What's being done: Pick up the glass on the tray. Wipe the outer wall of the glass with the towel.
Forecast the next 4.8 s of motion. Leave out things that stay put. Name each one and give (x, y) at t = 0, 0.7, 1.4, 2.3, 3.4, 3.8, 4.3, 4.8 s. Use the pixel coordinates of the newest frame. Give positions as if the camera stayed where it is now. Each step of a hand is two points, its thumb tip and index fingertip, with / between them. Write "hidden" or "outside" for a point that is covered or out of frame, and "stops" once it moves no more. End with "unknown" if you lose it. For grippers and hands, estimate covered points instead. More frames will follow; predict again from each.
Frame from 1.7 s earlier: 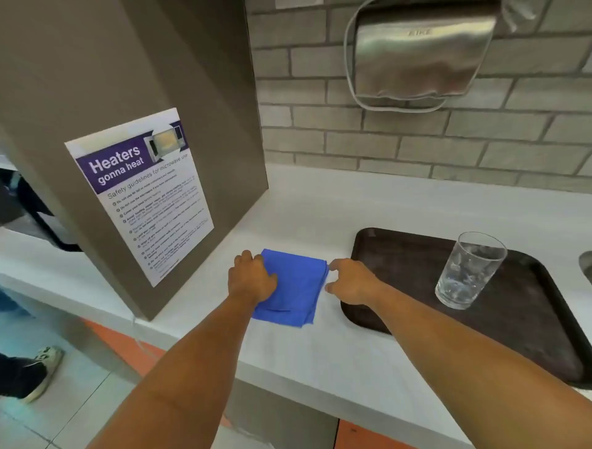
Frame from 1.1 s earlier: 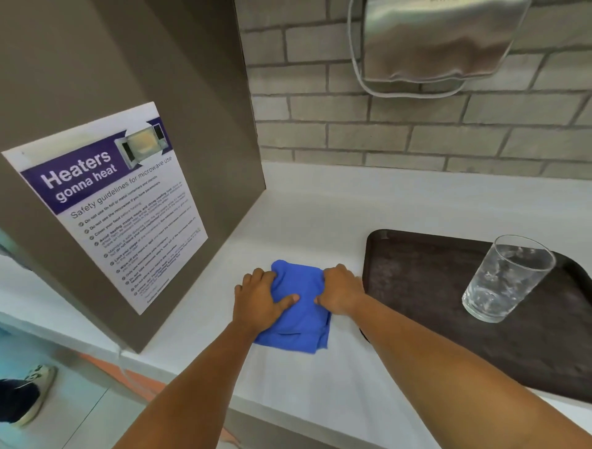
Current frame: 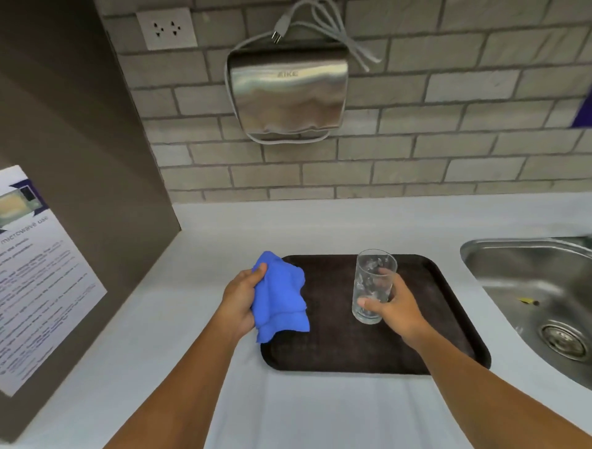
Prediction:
blue towel: (279, 296) (356, 235) (327, 217) (312, 205) (298, 222) (309, 223) (301, 249) (304, 253)
clear drinking glass: (373, 287) (367, 241) (356, 214) (334, 210) (325, 219) (332, 225) (326, 246) (335, 244)
left hand: (266, 265)/(277, 270) (360, 215)/(354, 202) (325, 175)/(330, 177) (310, 171)/(307, 182) (291, 187)/(294, 193) (309, 194)/(307, 199) (294, 213)/(296, 222) (302, 212)/(309, 214)
right hand: (359, 305)/(372, 275) (365, 232)/(350, 238) (370, 192)/(339, 206) (348, 185)/(328, 197) (315, 203)/(320, 207) (327, 211)/(318, 215) (335, 229)/(326, 234) (333, 231)/(319, 236)

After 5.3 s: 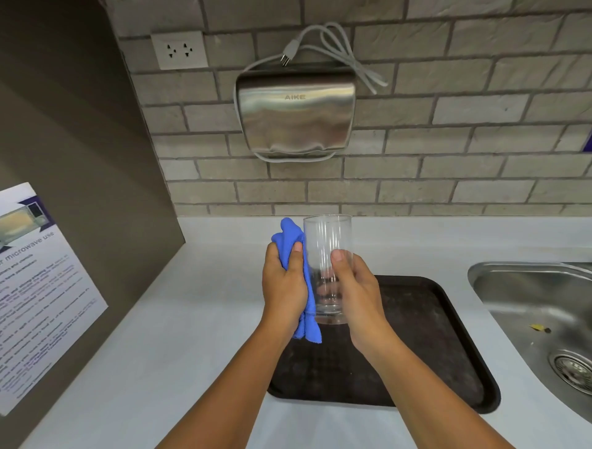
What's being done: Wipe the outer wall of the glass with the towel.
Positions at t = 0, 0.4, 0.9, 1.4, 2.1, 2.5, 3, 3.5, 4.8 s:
blue towel: (302, 278) (301, 274) (310, 264) (309, 262) (301, 270) (312, 270) (297, 272) (315, 265) (301, 272)
left hand: (295, 242)/(299, 245) (306, 244)/(301, 262) (317, 245)/(311, 251) (314, 245)/(308, 250) (302, 238)/(294, 249) (318, 240)/(310, 247) (288, 237)/(299, 247) (323, 245)/(324, 238) (300, 238)/(300, 259)
right hand: (333, 249)/(324, 251) (329, 252)/(319, 264) (328, 254)/(316, 265) (329, 254)/(315, 265) (337, 246)/(324, 263) (320, 265)/(318, 257) (323, 258)/(320, 261) (332, 253)/(319, 254) (336, 253)/(322, 259)

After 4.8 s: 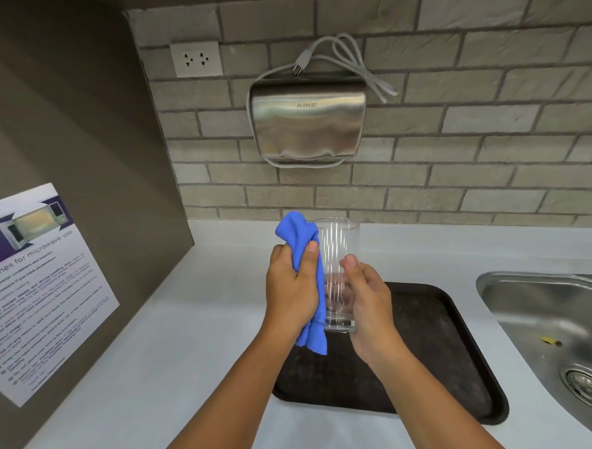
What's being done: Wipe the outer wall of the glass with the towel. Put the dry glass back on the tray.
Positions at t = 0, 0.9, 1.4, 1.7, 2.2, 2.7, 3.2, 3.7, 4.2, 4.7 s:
blue towel: (310, 276) (313, 277) (313, 286) (310, 282) (313, 297) (313, 291) (312, 302) (320, 305) (321, 314) (319, 315)
clear drinking glass: (337, 275) (337, 277) (343, 277) (334, 276) (341, 281) (336, 287) (342, 285) (362, 311) (392, 319) (375, 315)
left hand: (309, 242)/(310, 263) (316, 247)/(318, 264) (312, 240)/(318, 262) (306, 244)/(308, 268) (310, 251)/(324, 270) (312, 258)/(316, 276) (310, 262)/(322, 275) (323, 279)/(325, 285) (321, 287)/(324, 291) (318, 288)/(320, 293)
right hand: (345, 257)/(331, 263) (327, 267)/(322, 264) (355, 260)/(326, 270) (340, 259)/(331, 267) (347, 263)/(319, 271) (331, 274)/(327, 272) (345, 273)/(323, 279) (344, 329)/(356, 293) (376, 340)/(391, 305) (360, 336)/(373, 301)

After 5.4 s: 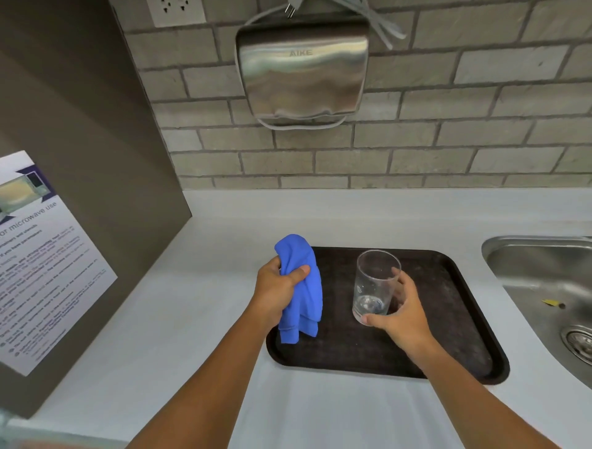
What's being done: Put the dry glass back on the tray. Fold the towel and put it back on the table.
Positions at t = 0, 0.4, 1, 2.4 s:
blue towel: (301, 287) (275, 293) (211, 315) (217, 328)
left hand: (306, 265)/(303, 263) (277, 258)/(283, 263) (205, 278)/(218, 277) (211, 310)/(199, 288)
right hand: (361, 320)/(386, 274) (300, 280)/(303, 278) (225, 283)/(231, 290) (222, 314)/(231, 289)

